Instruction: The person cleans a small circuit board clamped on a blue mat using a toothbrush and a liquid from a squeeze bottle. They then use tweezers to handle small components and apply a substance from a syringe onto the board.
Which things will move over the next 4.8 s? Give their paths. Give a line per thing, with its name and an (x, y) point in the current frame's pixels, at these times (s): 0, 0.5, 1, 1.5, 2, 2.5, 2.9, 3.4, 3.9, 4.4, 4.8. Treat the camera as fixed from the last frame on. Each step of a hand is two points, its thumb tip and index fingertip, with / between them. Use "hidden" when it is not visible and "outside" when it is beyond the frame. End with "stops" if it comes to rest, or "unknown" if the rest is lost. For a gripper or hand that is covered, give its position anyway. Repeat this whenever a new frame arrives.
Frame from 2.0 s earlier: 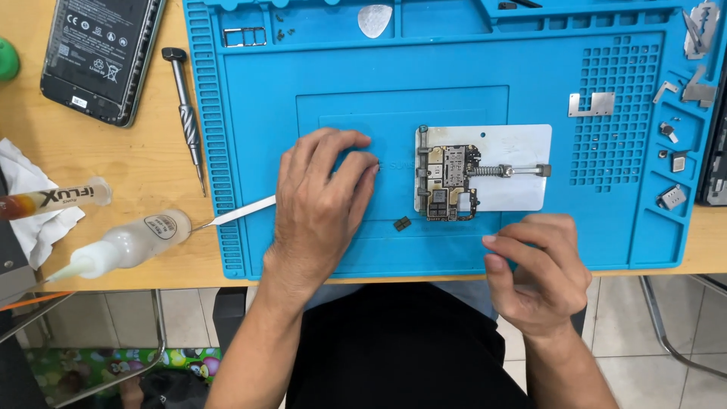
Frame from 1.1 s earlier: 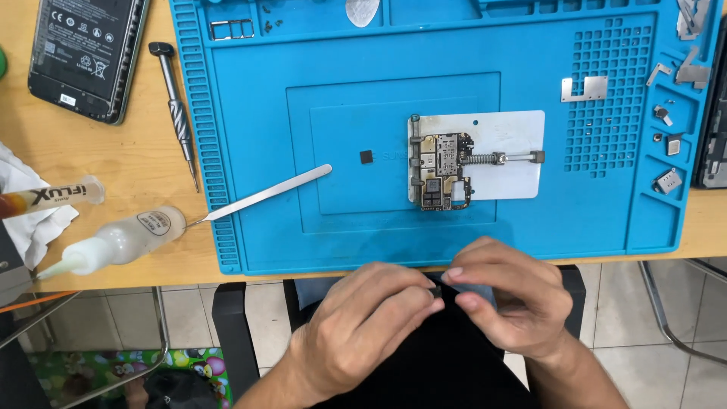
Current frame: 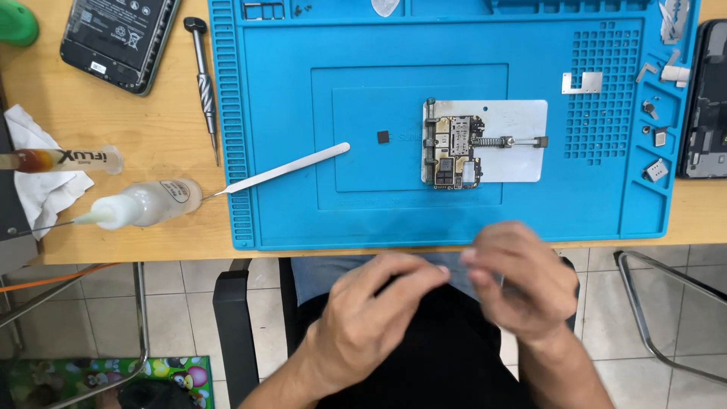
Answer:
flux syringe with amber paste: (66, 159) (66, 159) (66, 159) (66, 159) (90, 302) (254, 286) (330, 230) (283, 306) (336, 265) (454, 262) (514, 295)
metal tweezers: (282, 169) (282, 169) (282, 169) (282, 169) (282, 169) (282, 169) (282, 169) (244, 184) (590, 245) (581, 345) (599, 354)
metal clamp holder with circuit board: (483, 142) (473, 149) (466, 146) stops
left hand: (426, 281)/(440, 266) (380, 173)/(378, 171) (337, 190)/(337, 178) (75, 176)/(1, 157) (84, 314)/(48, 315) (261, 303)/(227, 274) (339, 249)/(326, 224) (284, 318)/(275, 297) (334, 283)/(332, 242) (454, 272)/(451, 242) (520, 314)/(512, 281)
right hand: (473, 262)/(470, 254) (512, 146)/(511, 138) (597, 182)/(597, 171) (638, 194)/(604, 203) (405, 235)/(405, 225) (656, 258)/(634, 246) outside (274, 188)/(264, 177) (539, 246)/(562, 231) (590, 362)/(598, 346) (587, 353)/(593, 346)

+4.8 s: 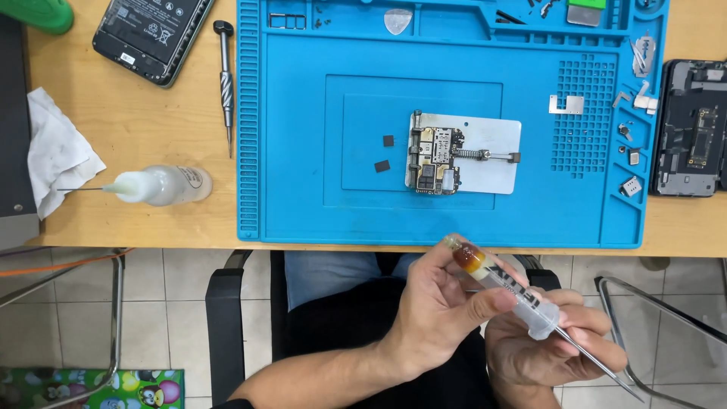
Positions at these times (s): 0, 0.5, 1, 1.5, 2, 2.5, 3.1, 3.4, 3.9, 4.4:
flux syringe with amber paste: (503, 286) (497, 285) (490, 280) (431, 234) (413, 210) (413, 212) (401, 208) (382, 196) stops
metal tweezers: (579, 348) (576, 346) (567, 337) (598, 321) (480, 208) (470, 208) (469, 204) (487, 196) (484, 195) (490, 199)
left hand: (510, 299)/(502, 273) (503, 299)/(489, 273) (496, 293)/(478, 270) (444, 243)/(441, 221) (425, 220)/(419, 184) (424, 226)/(420, 190) (412, 219)/(406, 186) (395, 205)/(384, 173) (397, 206)/(385, 176) (399, 209)/(387, 178)
right hand: (568, 344)/(574, 340) (565, 340)/(571, 339) (554, 333)/(563, 330) (608, 328)/(608, 321) (483, 206)/(479, 196) (473, 205)/(465, 195) (481, 204)/(472, 196) (489, 195)/(482, 188) (489, 191)/(478, 184) (494, 196)/(485, 188)

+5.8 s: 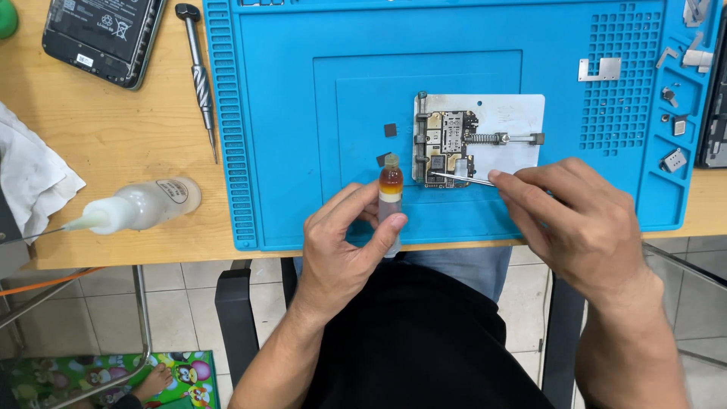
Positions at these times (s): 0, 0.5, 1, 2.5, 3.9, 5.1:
flux syringe with amber paste: (390, 203) (389, 203) (391, 206) (412, 197) (432, 240) (377, 191)
metal tweezers: (500, 185) (500, 185) (579, 191) (602, 222) (540, 283) (512, 235)
left hand: (405, 216)/(397, 186) (404, 217)/(395, 183) (402, 217)/(400, 178) (406, 206)/(412, 172) (435, 249)/(438, 216) (381, 202)/(378, 173)
right hand: (500, 186)/(495, 175) (501, 180)/(499, 177) (586, 203)/(567, 197) (611, 234)/(605, 184) (526, 282)/(519, 264) (487, 226)/(486, 213)

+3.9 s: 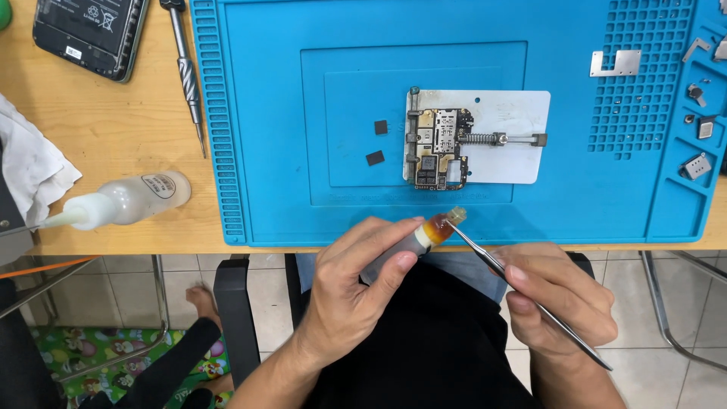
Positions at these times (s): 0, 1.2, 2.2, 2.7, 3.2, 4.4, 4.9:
flux syringe with amber paste: (411, 245) (357, 192) (372, 198) (374, 200) (378, 199) (368, 195) (376, 197)
metal tweezers: (528, 294) (501, 242) (486, 259) (481, 250) (480, 247) (477, 242) (486, 256)
left hand: (413, 256)/(420, 220) (359, 204)/(360, 172) (372, 208)/(374, 177) (376, 202)/(382, 175) (382, 205)/(385, 175) (371, 198)/(372, 170) (383, 203)/(381, 173)
right hand: (513, 292)/(508, 273) (476, 231)/(475, 217) (470, 255)/(474, 234) (456, 245)/(460, 226) (456, 242)/(459, 224) (456, 227)/(458, 218) (462, 250)/(471, 235)

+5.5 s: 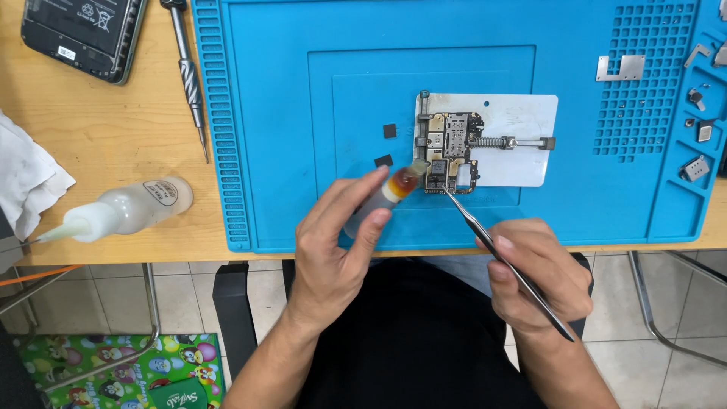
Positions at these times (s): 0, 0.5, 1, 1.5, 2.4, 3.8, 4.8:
flux syringe with amber paste: (386, 199) (343, 213) (453, 280) (457, 271) (469, 287) (406, 210) (441, 235)
metal tweezers: (510, 265) (548, 337) hidden hidden hidden (583, 298) (540, 262)
left hand: (384, 211)/(382, 169) (345, 239)/(340, 181) (451, 313)/(450, 237) (460, 304)/(462, 235) (467, 316)/(461, 242) (414, 229)/(406, 185) (451, 260)/(438, 208)
right hand: (488, 261)/(489, 245) (514, 345)/(482, 323) (450, 301)/(479, 310) (453, 311)/(454, 306) (465, 297)/(472, 306) (579, 307)/(561, 285) (542, 278)/(539, 247)

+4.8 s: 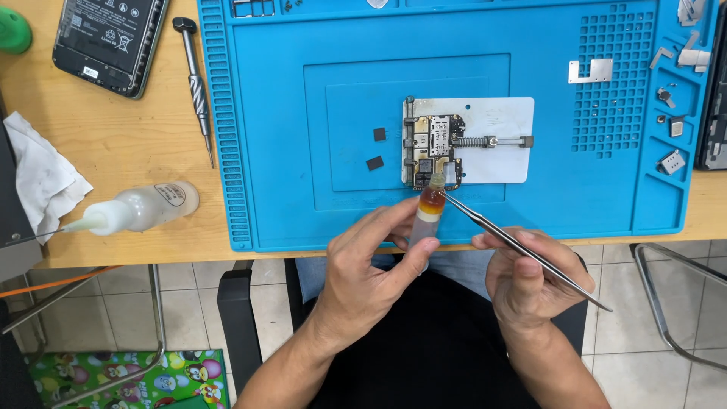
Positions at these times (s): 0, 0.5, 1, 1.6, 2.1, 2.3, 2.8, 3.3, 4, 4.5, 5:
flux syringe with amber paste: (427, 223) (370, 190) (372, 191) (380, 190) (390, 198) (391, 200) (395, 200) (387, 198) (389, 199) (397, 200) (397, 201)
metal tweezers: (525, 250) (518, 244) (481, 244) (478, 246) (480, 246) (473, 245) (471, 243) (479, 242) (474, 243) (476, 249) (455, 243)
left hand: (436, 245)/(423, 197) (386, 210)/(364, 170) (384, 209)/(364, 169) (391, 210)/(373, 172) (401, 218)/(387, 177) (404, 222)/(388, 180) (407, 224)/(390, 180) (399, 220)/(382, 176) (400, 220)/(384, 177) (411, 226)/(388, 182) (413, 227)/(391, 182)
right hand: (527, 264)/(524, 235) (516, 254)/(506, 223) (476, 248)/(470, 223) (474, 251)/(469, 225) (482, 260)/(475, 229) (475, 257)/(466, 228) (473, 253)/(465, 227) (477, 249)/(472, 223) (469, 249)/(468, 225) (475, 268)/(473, 239) (453, 259)/(447, 232)

